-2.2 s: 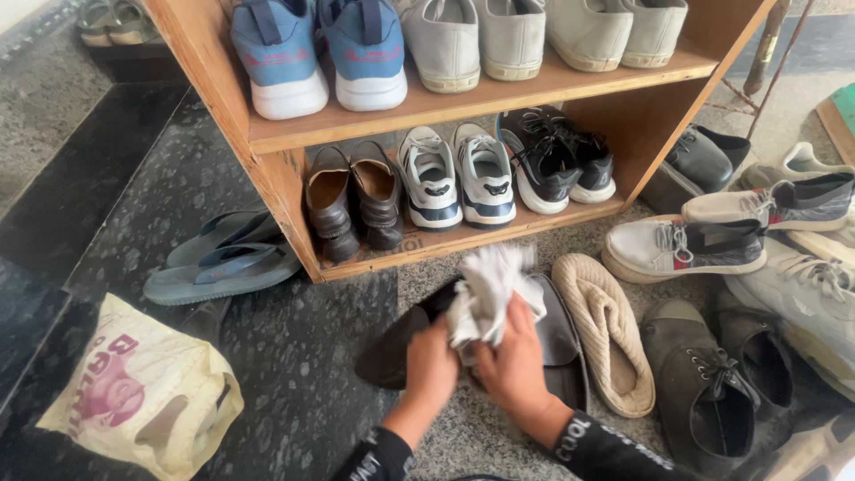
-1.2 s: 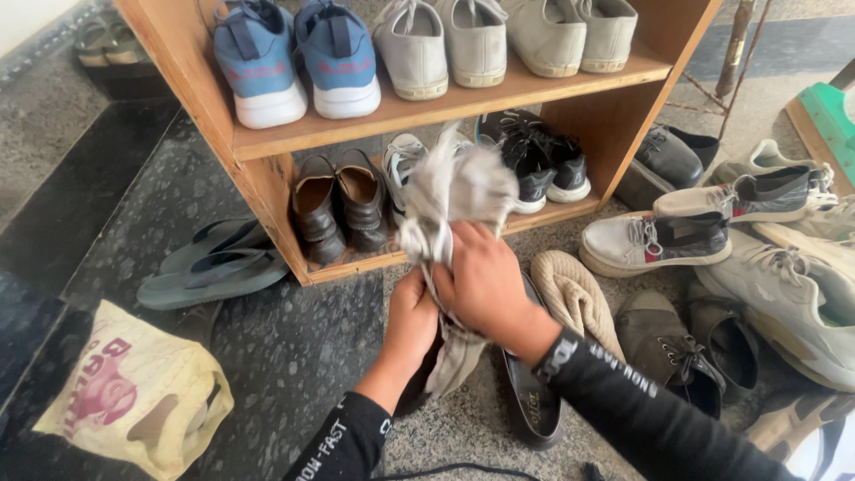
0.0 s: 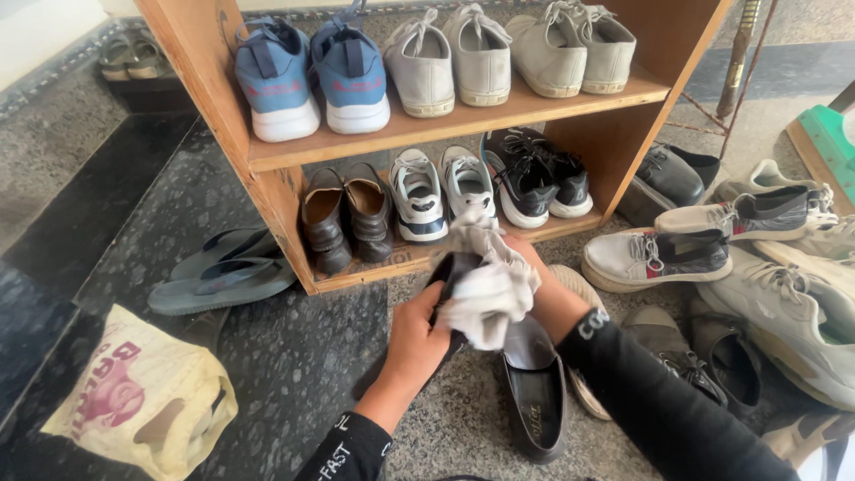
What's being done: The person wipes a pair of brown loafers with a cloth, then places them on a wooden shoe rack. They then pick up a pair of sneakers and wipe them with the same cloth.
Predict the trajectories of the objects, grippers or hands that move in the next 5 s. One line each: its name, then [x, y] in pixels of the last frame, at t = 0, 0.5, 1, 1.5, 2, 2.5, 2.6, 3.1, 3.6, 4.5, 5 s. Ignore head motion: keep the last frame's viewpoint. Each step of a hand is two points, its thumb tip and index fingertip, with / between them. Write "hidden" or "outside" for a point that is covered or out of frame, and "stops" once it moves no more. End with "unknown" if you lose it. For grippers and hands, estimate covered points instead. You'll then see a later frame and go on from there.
off-white cloth: [489, 286] [453, 325] [497, 358] [500, 309] [469, 330] [487, 330] [472, 329] [496, 337] [526, 331] [519, 285] [518, 287]
dark brown leather loafer: [446, 287] [444, 306] [441, 326] [461, 343] [457, 327] [454, 315] [449, 318] [452, 316] [460, 318] [460, 334] [465, 337]
left hand: [452, 305]/[458, 293] [417, 248]/[453, 281] [390, 266]/[429, 300] [433, 300]/[442, 338] [454, 287]/[447, 324] [476, 311]/[443, 328] [474, 310]/[450, 331] [463, 315]/[439, 329] [466, 321]/[430, 337] [420, 295]/[444, 327] [432, 292]/[446, 313]
right hand: [479, 243]/[478, 252] [466, 292]/[466, 286] [467, 300]/[457, 303] [489, 274]/[480, 265] [470, 285]/[483, 289] [483, 269]/[504, 278] [474, 279]/[488, 284] [483, 267]/[502, 277] [515, 258]/[527, 269] [521, 306]/[531, 273] [523, 318]/[531, 285]

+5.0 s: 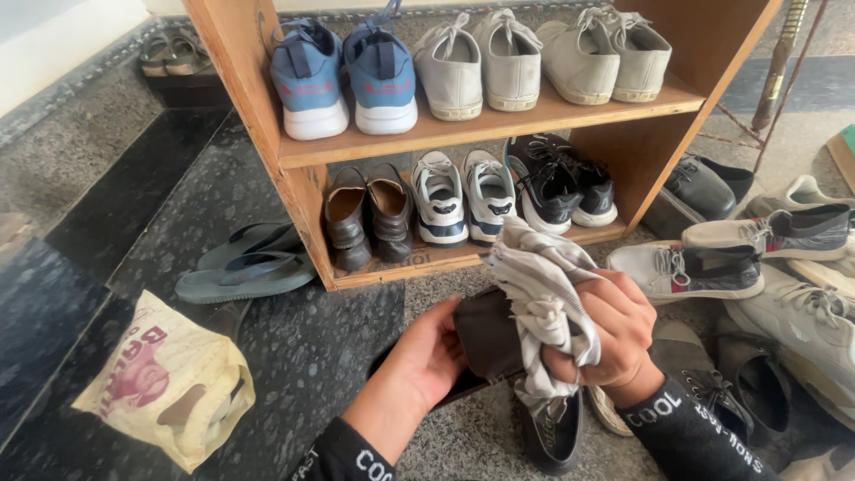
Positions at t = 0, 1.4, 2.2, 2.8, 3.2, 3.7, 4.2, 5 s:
off-white cloth: [541, 297] [453, 339] [385, 353] [506, 350] [452, 346] [419, 343] [508, 321] [533, 319]
dark brown leather loafer: [481, 342] [398, 380] [496, 334] [427, 360] [412, 370] [397, 369] [406, 341] [400, 349]
left hand: [450, 296]/[463, 317] [536, 332]/[542, 316] [484, 356]/[490, 343] [506, 336]/[512, 321] [460, 358]/[471, 346] [471, 339]/[475, 333] [468, 319]/[465, 314] [409, 342]/[443, 327]
right hand: [545, 328]/[555, 295] [460, 340]/[462, 316] [403, 387]/[373, 332] [505, 294]/[499, 304] [446, 324]/[452, 295] [423, 351]/[418, 298] [524, 241]/[512, 255] [511, 301]/[500, 288]

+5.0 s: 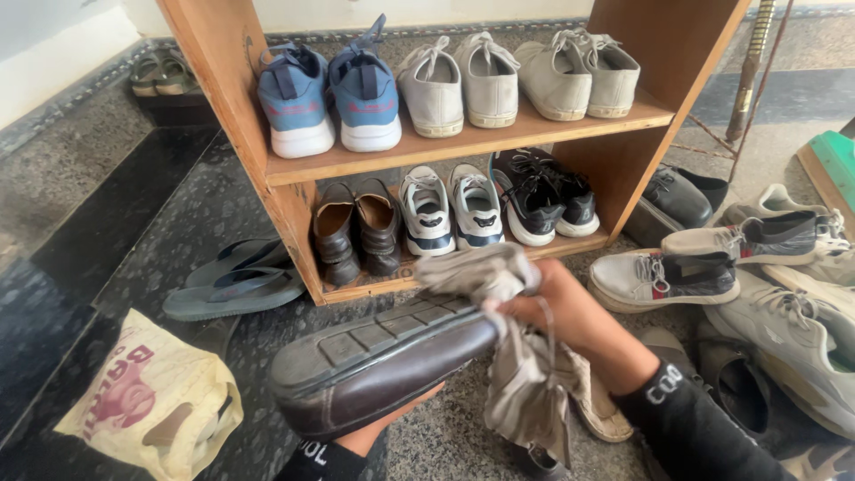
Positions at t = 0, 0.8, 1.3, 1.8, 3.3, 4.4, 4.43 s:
off-white cloth: [514, 327] [536, 338] [534, 330] [515, 298] [455, 288] [467, 293] [463, 295]
dark brown leather loafer: [390, 361] [398, 338] [429, 299] [449, 283] [439, 348] [423, 330] [420, 329]
left hand: [399, 354]/[432, 338] [443, 333]/[447, 339] [434, 306]/[433, 285] [430, 286]/[448, 262] [389, 278]/[455, 284] [379, 283]/[454, 268] [376, 288]/[447, 277]
right hand: [492, 310]/[483, 298] [523, 291]/[507, 291] [547, 252]/[526, 254] [518, 269]/[508, 255] [449, 312]/[443, 273] [468, 327]/[459, 289] [464, 339]/[454, 303]

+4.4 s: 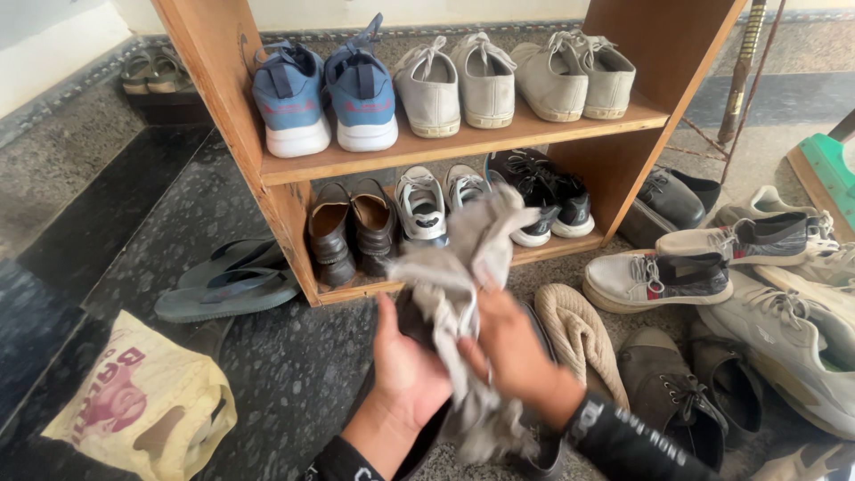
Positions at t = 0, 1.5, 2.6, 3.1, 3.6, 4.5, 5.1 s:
off-white cloth: [461, 294] [602, 415] [510, 410] [504, 405] [496, 280] [473, 305] [496, 331]
dark brown leather loafer: [421, 327] [360, 336] [347, 368] stops
dark brown leather loafer: [542, 428] [542, 428] [457, 323] [404, 313] [446, 302] hidden hidden
left hand: [374, 287]/[446, 275] [329, 331]/[353, 339] [448, 333]/[467, 339] [415, 303]/[457, 296] [436, 297]/[479, 291] [405, 303]/[481, 297] [412, 307]/[488, 305]
right hand: [462, 337]/[452, 302] [588, 374]/[625, 378] [506, 382]/[520, 391] [509, 360]/[526, 384] [478, 358]/[466, 322] [471, 308]/[471, 276] [490, 308]/[486, 284]

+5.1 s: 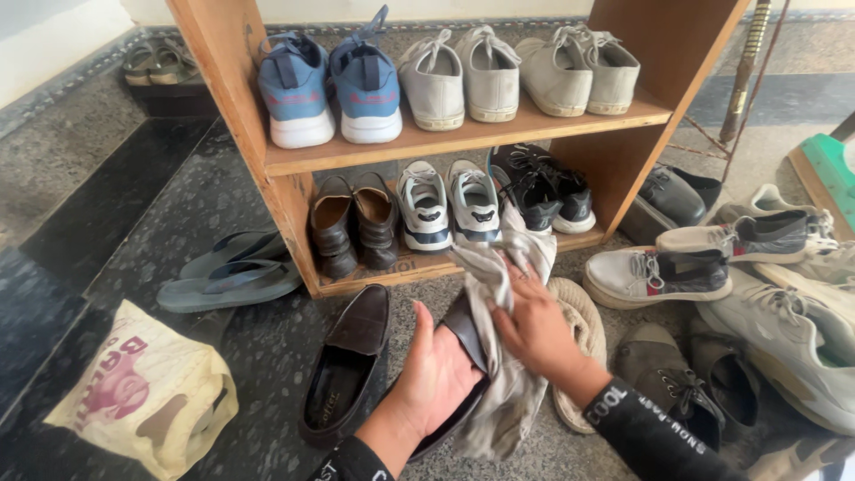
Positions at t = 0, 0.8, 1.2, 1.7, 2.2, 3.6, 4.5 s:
off-white cloth: [497, 327] [507, 300] [494, 334] [481, 299] [503, 328] [591, 278] [456, 314]
dark brown leather loafer: [465, 337] [458, 327] [459, 350] [445, 333] [454, 330] [468, 314] [407, 371]
left hand: [414, 303]/[490, 302] [393, 289]/[476, 286] [405, 296]/[476, 299] [395, 288]/[468, 291] [399, 289]/[471, 294] [404, 287]/[457, 285] [499, 347]/[497, 314]
right hand: [492, 305]/[488, 281] [508, 313]/[503, 279] [471, 293]/[485, 287] [488, 345]/[477, 307] [509, 299]/[506, 284] [617, 266]/[611, 226] [462, 348]/[463, 315]

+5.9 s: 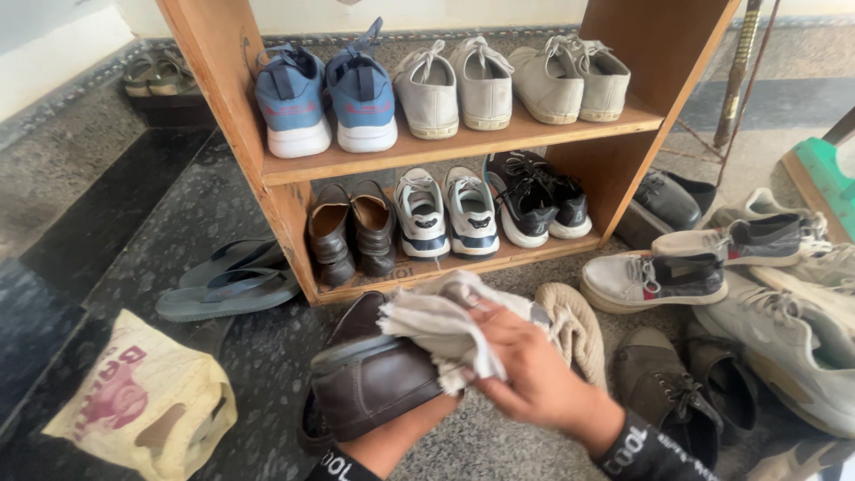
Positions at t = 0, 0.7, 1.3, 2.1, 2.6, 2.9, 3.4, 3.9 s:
off-white cloth: [452, 327] [470, 319] [476, 313] [521, 267] [502, 324] [512, 324] [510, 311] [530, 305]
dark brown leather loafer: [398, 377] [399, 370] [397, 358] [449, 315] [451, 302] [442, 300] [451, 308] [502, 352]
left hand: [478, 357]/[475, 335] [477, 351]/[478, 319] [471, 335]/[471, 324] [440, 306]/[448, 290] [431, 308]/[471, 309] [396, 269]/[448, 259] [512, 339]/[496, 315] [502, 350]/[493, 356]
right hand: [478, 374]/[469, 351] [496, 345]/[469, 300] [488, 328]/[481, 304] [508, 279]/[517, 249] [459, 392]/[463, 355] [477, 360]/[485, 341] [500, 343]/[495, 314] [518, 311]/[509, 311]

